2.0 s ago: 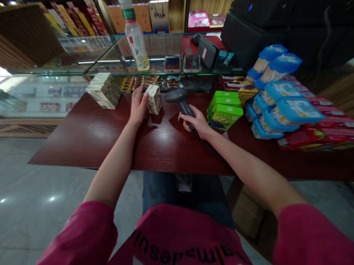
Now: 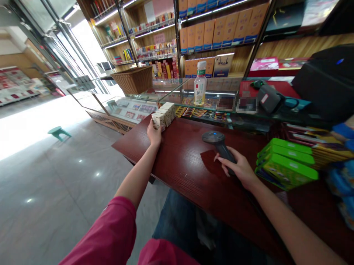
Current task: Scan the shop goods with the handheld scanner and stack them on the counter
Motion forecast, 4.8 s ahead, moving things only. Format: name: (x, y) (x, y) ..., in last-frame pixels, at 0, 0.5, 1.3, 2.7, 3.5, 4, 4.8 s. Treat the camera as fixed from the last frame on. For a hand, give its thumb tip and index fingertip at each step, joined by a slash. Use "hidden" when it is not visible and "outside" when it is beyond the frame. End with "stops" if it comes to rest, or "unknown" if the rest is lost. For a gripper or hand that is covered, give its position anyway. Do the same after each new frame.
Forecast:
handheld barcode scanner: (218, 144) (218, 143) outside (224, 136) (224, 137) (221, 140) (224, 137)
green box: (288, 172) (288, 172) (288, 173) (194, 126) (186, 124) (152, 130) (153, 123)
left hand: (161, 127)/(155, 119) (163, 126)/(154, 119) (284, 174)/(304, 162) (191, 128)/(193, 121) (193, 129)/(183, 115) (159, 133)/(144, 120) (159, 128)/(144, 114)
right hand: (217, 157)/(218, 151) (216, 156)/(218, 150) (344, 215)/outside (218, 150)/(222, 149) stops

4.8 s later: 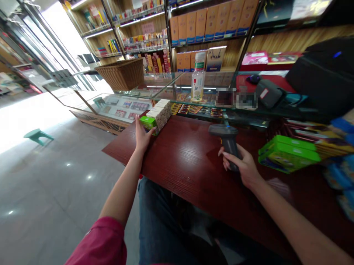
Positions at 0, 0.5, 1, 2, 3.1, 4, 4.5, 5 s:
handheld barcode scanner: (227, 137) (330, 156) outside (231, 139) (229, 143) (226, 144) (265, 135) outside
green box: (289, 157) (289, 157) (285, 161) (192, 127) (188, 126) (143, 128) stops
left hand: (154, 128)/(136, 114) (240, 150)/(253, 128) (268, 162)/(279, 151) (185, 130)/(186, 123) (195, 132)/(182, 117) (149, 134)/(135, 123) (167, 138)/(146, 119) (278, 151)/(302, 133)
right hand: (221, 152)/(223, 150) (296, 167)/(306, 168) (321, 187)/(328, 186) (225, 153)/(228, 151) (226, 157)/(226, 153) (223, 158)/(224, 155) (247, 154)/(256, 148) (302, 171)/(325, 158)

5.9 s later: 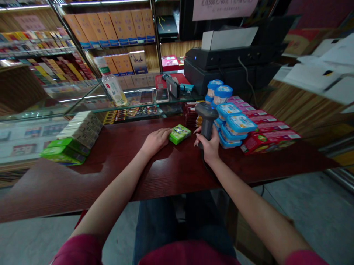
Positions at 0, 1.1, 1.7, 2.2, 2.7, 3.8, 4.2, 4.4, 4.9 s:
handheld barcode scanner: (207, 118) (161, 127) (162, 129) (161, 132) (158, 136) (173, 117) (216, 111) (217, 111) (164, 120)
green box: (179, 134) (134, 126) (124, 128) (110, 148) (56, 168) (54, 165) stops
maroon and yellow snack packet: hidden hidden hidden hidden hidden hidden (199, 105) (194, 107) (141, 122)
left hand: (167, 139)/(172, 132) (128, 134)/(124, 126) (132, 131)/(117, 122) (119, 151)/(92, 139) (74, 169)/(27, 166) (156, 137)/(138, 120) (193, 125)/(196, 109) (186, 120)/(192, 113) (137, 125)/(137, 123)
right hand: (196, 133)/(202, 128) (160, 141)/(163, 137) (160, 142)/(163, 138) (160, 145)/(162, 140) (157, 150)/(160, 143) (169, 139)/(175, 120) (197, 129)/(210, 114) (198, 128)/(220, 115) (162, 139)/(167, 126)

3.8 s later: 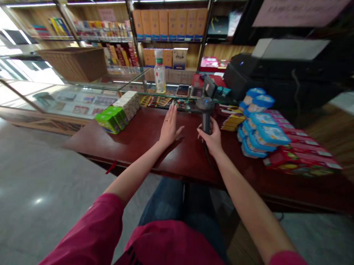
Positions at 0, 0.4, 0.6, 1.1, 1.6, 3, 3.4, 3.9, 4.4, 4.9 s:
handheld barcode scanner: (206, 111) (249, 117) (251, 116) (196, 113) (188, 118) (192, 116) (229, 106) (247, 111) (193, 116) (187, 123)
maroon and yellow snack packet: hidden (232, 108) (227, 109) (174, 110) (174, 111) (150, 108) stops
maroon and yellow snack packet: hidden hidden hidden hidden hidden hidden hidden (228, 107) (175, 107) (177, 109)
left hand: (184, 126)/(176, 106) (219, 126)/(228, 111) (215, 119)/(223, 113) (170, 112)/(169, 111) (170, 111)/(171, 111) (159, 116)/(153, 110) (161, 113)/(158, 104) (221, 120)/(228, 113) (171, 113)/(172, 111) (171, 114)/(171, 112)
right hand: (197, 129)/(206, 116) (224, 129)/(241, 119) (225, 128)/(252, 121) (190, 127)/(196, 119) (189, 129)/(189, 129) (192, 126)/(193, 131) (216, 117)/(219, 120) (231, 118)/(240, 116) (193, 130)/(194, 122) (188, 135)/(188, 126)

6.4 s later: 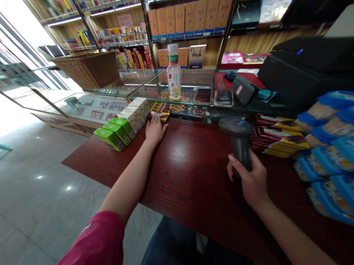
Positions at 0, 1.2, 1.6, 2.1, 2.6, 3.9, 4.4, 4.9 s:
handheld barcode scanner: (238, 135) (231, 134) (211, 145) (213, 143) (216, 142) (322, 129) (264, 128) (210, 149)
maroon and yellow snack packet: hidden (196, 130) (194, 128) (192, 127) (161, 116) (160, 114) stops
maroon and yellow snack packet: hidden hidden hidden hidden hidden (278, 123) (213, 129) (193, 126)
left hand: (166, 124)/(159, 116) (196, 128)/(194, 125) (188, 127)/(189, 125) (184, 127)/(187, 123) (154, 122)/(161, 118) (254, 142)/(267, 130) (203, 132)/(203, 128) (188, 129)/(186, 128)
right hand: (229, 154)/(234, 157) (225, 160)/(223, 146) (214, 167)/(213, 151) (215, 166)/(216, 151) (217, 163)/(218, 153) (291, 146)/(322, 134) (243, 152)/(244, 136) (213, 172)/(212, 154)

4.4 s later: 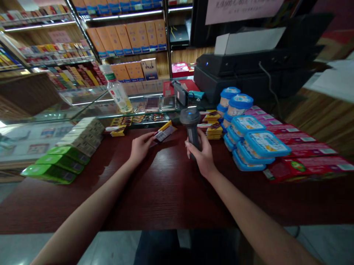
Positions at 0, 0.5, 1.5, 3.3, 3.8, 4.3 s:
handheld barcode scanner: (191, 122) (161, 150) (166, 144) hidden (161, 152) (164, 148)
maroon and yellow snack packet: (164, 132) (146, 134) (113, 130) (114, 129) (114, 129) hidden
maroon and yellow snack packet: hidden hidden hidden (159, 133) (148, 132) (121, 127)
left hand: (156, 137)/(157, 133) (141, 138)/(142, 136) (105, 141)/(108, 130) (153, 138)/(157, 134) (144, 137)/(145, 134) (113, 135)/(116, 130)
right hand: (181, 145)/(183, 131) (165, 169)/(165, 154) (167, 162)/(169, 152) unknown

